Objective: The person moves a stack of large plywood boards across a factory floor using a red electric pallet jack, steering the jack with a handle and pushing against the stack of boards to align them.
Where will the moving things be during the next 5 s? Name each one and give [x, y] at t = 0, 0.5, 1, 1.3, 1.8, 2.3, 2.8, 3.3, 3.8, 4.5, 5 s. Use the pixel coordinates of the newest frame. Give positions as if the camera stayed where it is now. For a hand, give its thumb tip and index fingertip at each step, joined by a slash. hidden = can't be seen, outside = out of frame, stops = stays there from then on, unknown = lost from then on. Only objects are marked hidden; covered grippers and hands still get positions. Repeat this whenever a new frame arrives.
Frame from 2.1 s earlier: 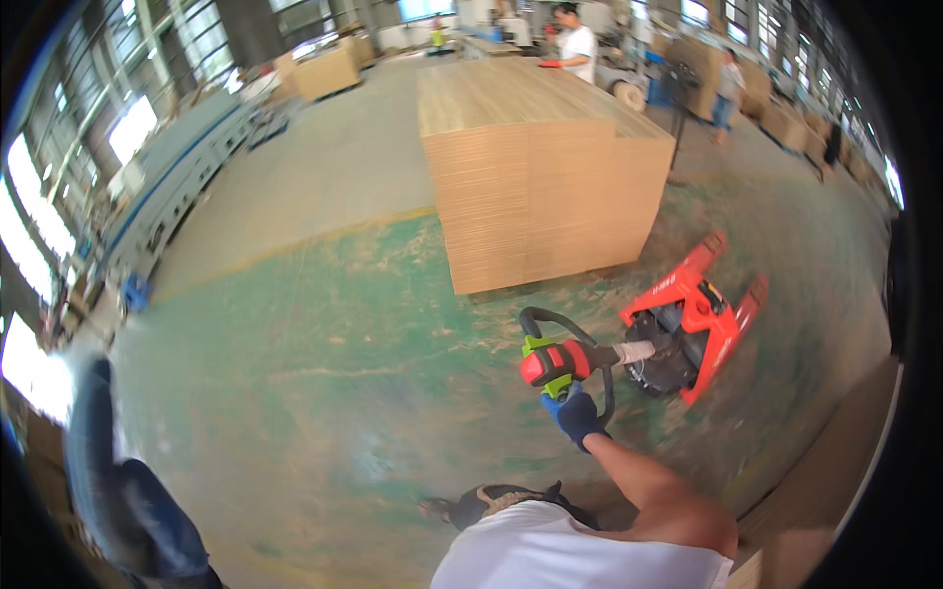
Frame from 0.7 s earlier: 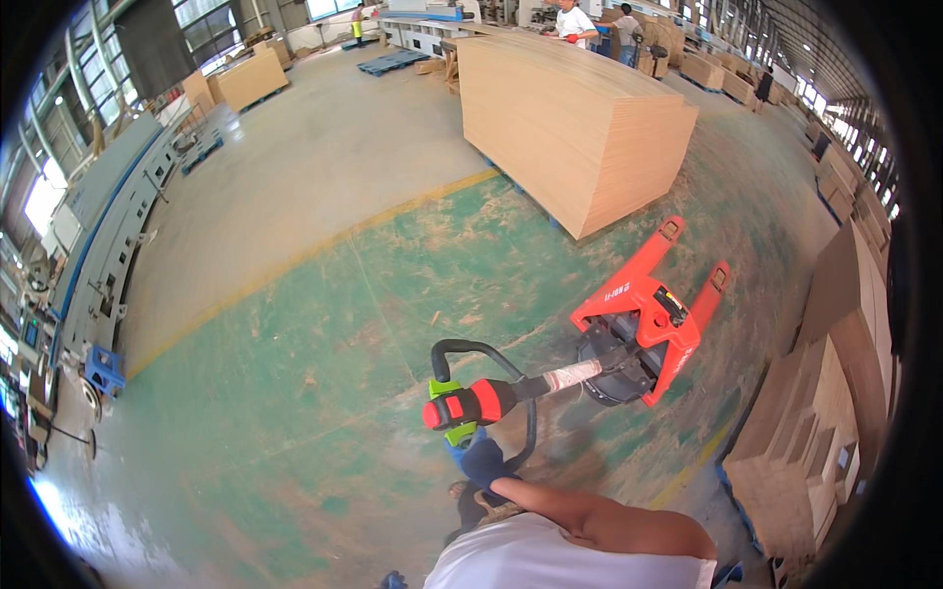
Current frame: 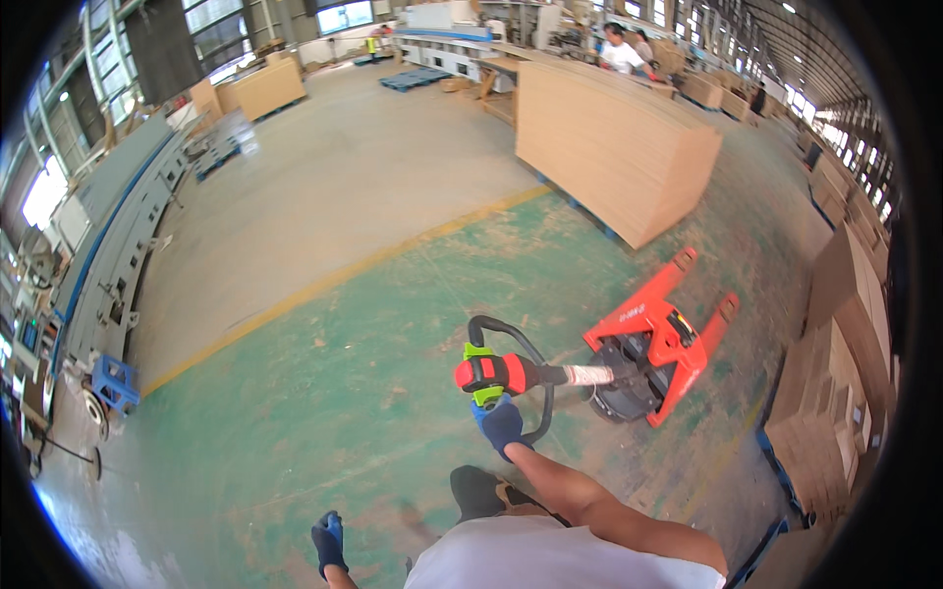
red electric pallet jack: [645, 353] [638, 324] [613, 286] [631, 267] [599, 265] [482, 262] [357, 285] [315, 176] [196, 581] hidden hidden
left hand: [332, 515]/[338, 514] [408, 563]/[413, 561] [345, 541]/[352, 538] [275, 526]/[284, 525] [338, 556]/[348, 554] outside outside [85, 508]/[105, 508] unknown
right hand: [476, 400]/[493, 401] [446, 312]/[465, 318] [424, 215]/[440, 226] [422, 183]/[439, 196] [394, 182]/[410, 190] [248, 232]/[271, 234] [112, 411]/[132, 405] unknown

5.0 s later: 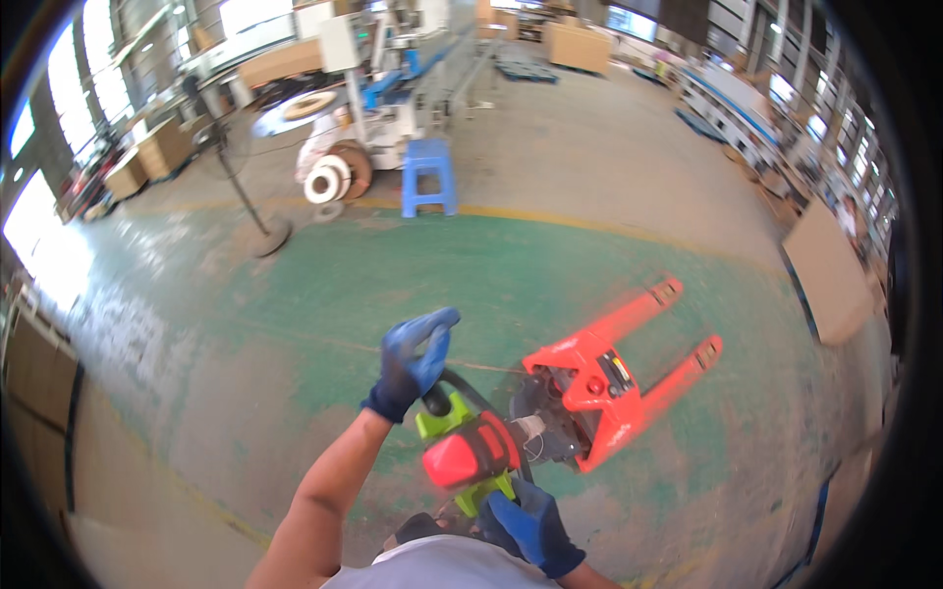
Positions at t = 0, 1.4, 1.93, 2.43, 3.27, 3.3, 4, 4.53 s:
red electric pallet jack: [582, 398] [568, 391] [629, 397] [707, 400] [752, 387] [754, 387] [760, 386] [756, 378]
left hand: [446, 333]/[452, 318] [465, 257]/[471, 257] [524, 278]/[527, 279] [616, 414]/[612, 416] [723, 486]/[717, 488] [728, 489]/[723, 491] [720, 483]/[714, 481] [710, 480]/[705, 476]
right hand: [496, 495]/[488, 498] [422, 350]/[419, 348] [483, 365]/[487, 361] [606, 487]/[624, 475] [742, 489]/[743, 477] [747, 487]/[747, 476] [745, 488]/[738, 479] [740, 488]/[733, 477]

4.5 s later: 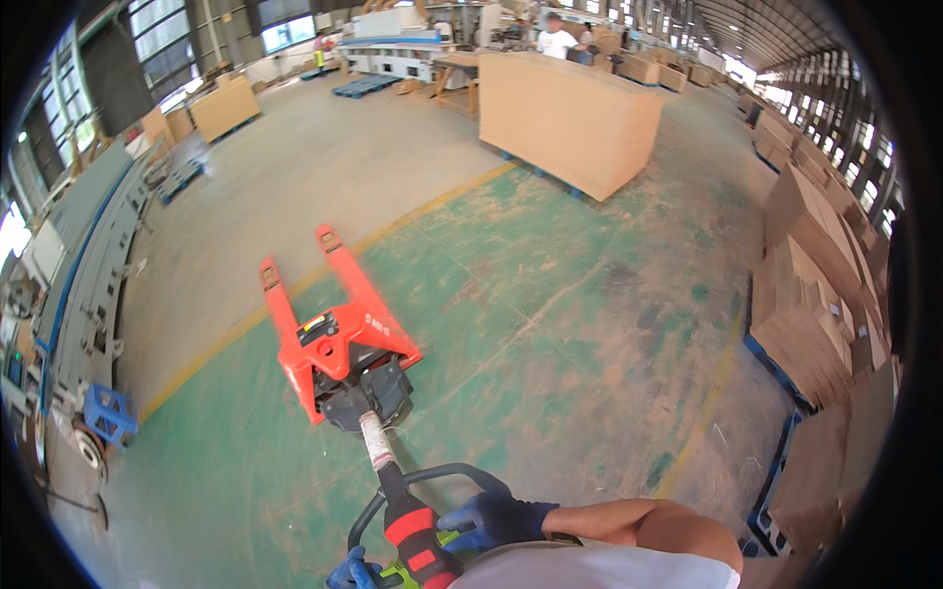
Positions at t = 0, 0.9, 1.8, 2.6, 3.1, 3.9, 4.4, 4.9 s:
red electric pallet jack: [342, 361] [385, 354] [317, 367] [278, 306] [253, 275] [229, 239] [224, 215] [232, 187]
left hand: [353, 562]/[361, 551] [344, 547]/[352, 542] [350, 546]/[357, 537] [327, 446]/[334, 440] [286, 390]/[295, 388] [201, 355]/[210, 354] [195, 310]/[205, 312] [185, 268]/[192, 271]
right hand: [454, 548]/[447, 523] [441, 528]/[441, 513] [446, 526]/[435, 508] [409, 390]/[399, 379] [364, 341]/[360, 335] [252, 325]/[258, 322] [244, 292]/[248, 287] [219, 255]/[227, 255]

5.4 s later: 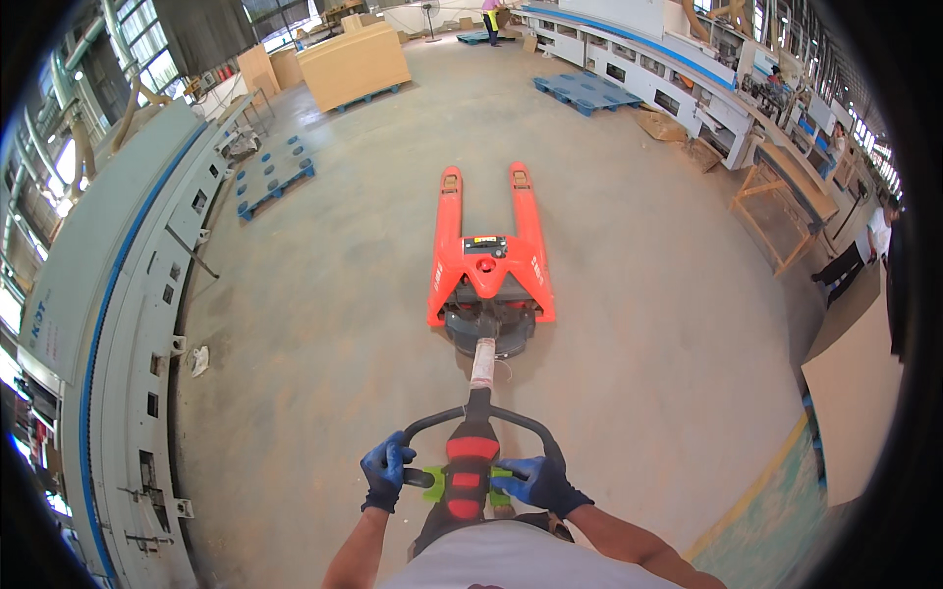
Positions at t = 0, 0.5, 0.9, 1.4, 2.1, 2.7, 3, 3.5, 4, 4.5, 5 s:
red electric pallet jack: [488, 283] [501, 217] [511, 163] [506, 140] [508, 102] [502, 80] [497, 74] [495, 62] [491, 55] [487, 47] [485, 41]
left hand: [394, 444]/[402, 435] [437, 361]/[446, 356] [423, 265]/[429, 266] [414, 216]/[419, 220] [475, 162]/[479, 164] [467, 123]/[469, 127] [461, 111]/[463, 115] [470, 94]/[473, 97] [469, 81]/[471, 84] [492, 68]/[493, 69] [503, 59]/[505, 61]
right hand: [497, 481]/[501, 465] [540, 389]/[539, 374] [512, 284]/[514, 275] [498, 228]/[500, 228] [544, 165]/[543, 167] [522, 122]/[523, 125] [513, 114]/[514, 118] [515, 92]/[515, 94] [509, 79]/[510, 83] [526, 69]/[524, 70] [529, 57]/[526, 57]

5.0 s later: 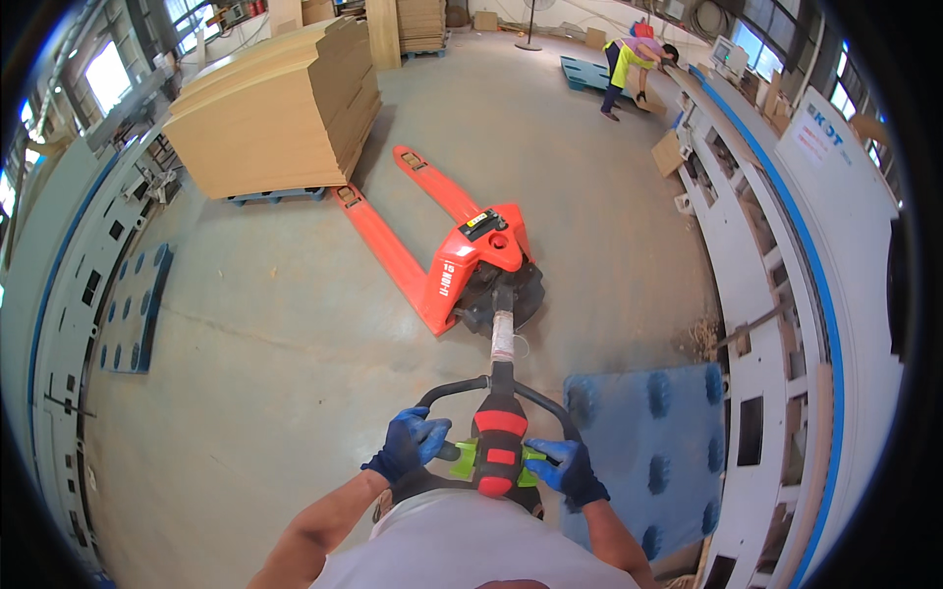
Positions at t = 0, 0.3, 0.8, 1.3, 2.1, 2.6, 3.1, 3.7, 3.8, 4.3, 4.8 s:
red electric pallet jack: [488, 262] [505, 233] [512, 193] [533, 152] [554, 114] [568, 103] [605, 115] [606, 103] [606, 103] [604, 112] [598, 122]
left hand: [445, 426]/[449, 426] [497, 396]/[498, 394] [509, 333]/[512, 332] [512, 264]/[514, 269] [575, 193]/[575, 200] [625, 169]/[623, 173] [665, 178]/[661, 182] [665, 164]/[661, 169] [663, 165]/[659, 170] [635, 181]/[632, 186] [607, 194]/[603, 202]
right hand: [530, 462]/[533, 442] [581, 411]/[579, 393] [597, 349]/[592, 335] [593, 272]/[589, 264] [635, 200]/[626, 191] [661, 169]/[651, 164] [683, 169]/[672, 164] [683, 155]/[672, 155] [683, 155]/[672, 154] [680, 177]/[666, 182] [666, 202]/[651, 202]

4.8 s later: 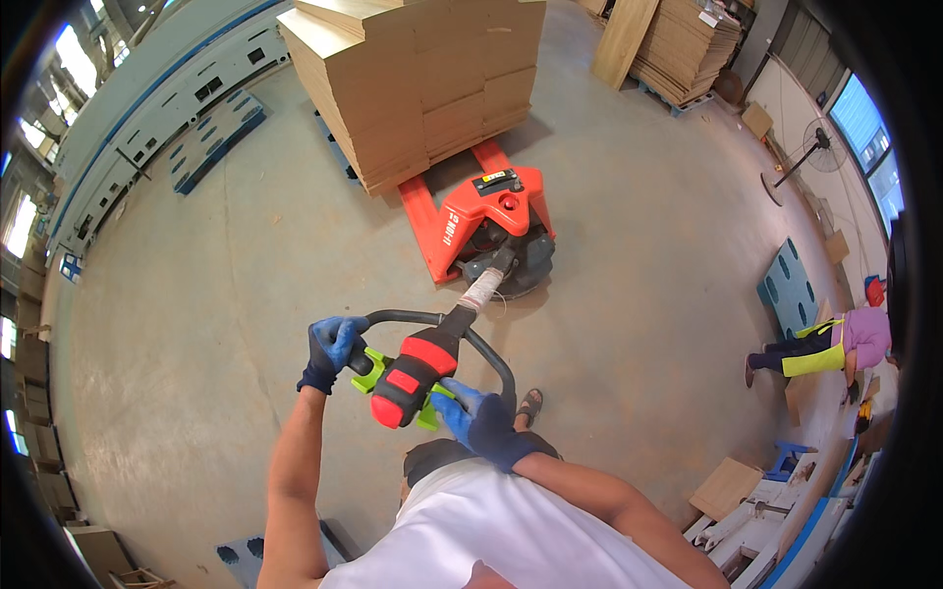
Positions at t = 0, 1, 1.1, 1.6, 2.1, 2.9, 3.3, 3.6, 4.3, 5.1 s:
red electric pallet jack: [497, 224] [528, 225] [534, 222] [534, 212] [522, 206] [509, 189] [506, 178] [504, 173] [505, 159] [499, 147]
left hand: [353, 321]/[364, 325] [528, 360]/[528, 365] [541, 355]/[541, 359] [532, 343]/[534, 344] [521, 325]/[524, 324] [513, 307]/[515, 306] [518, 293]/[520, 291] [519, 288]/[521, 287] [519, 280]/[521, 280] [508, 274]/[510, 273]
right hand: [439, 400]/[446, 379] [606, 369]/[599, 349] [614, 359]/[605, 340] [600, 339]/[592, 322] [586, 320]/[577, 303] [579, 298]/[568, 281] [587, 287]/[564, 257] [589, 282]/[562, 257] [589, 275]/[562, 249] [584, 271]/[555, 244]

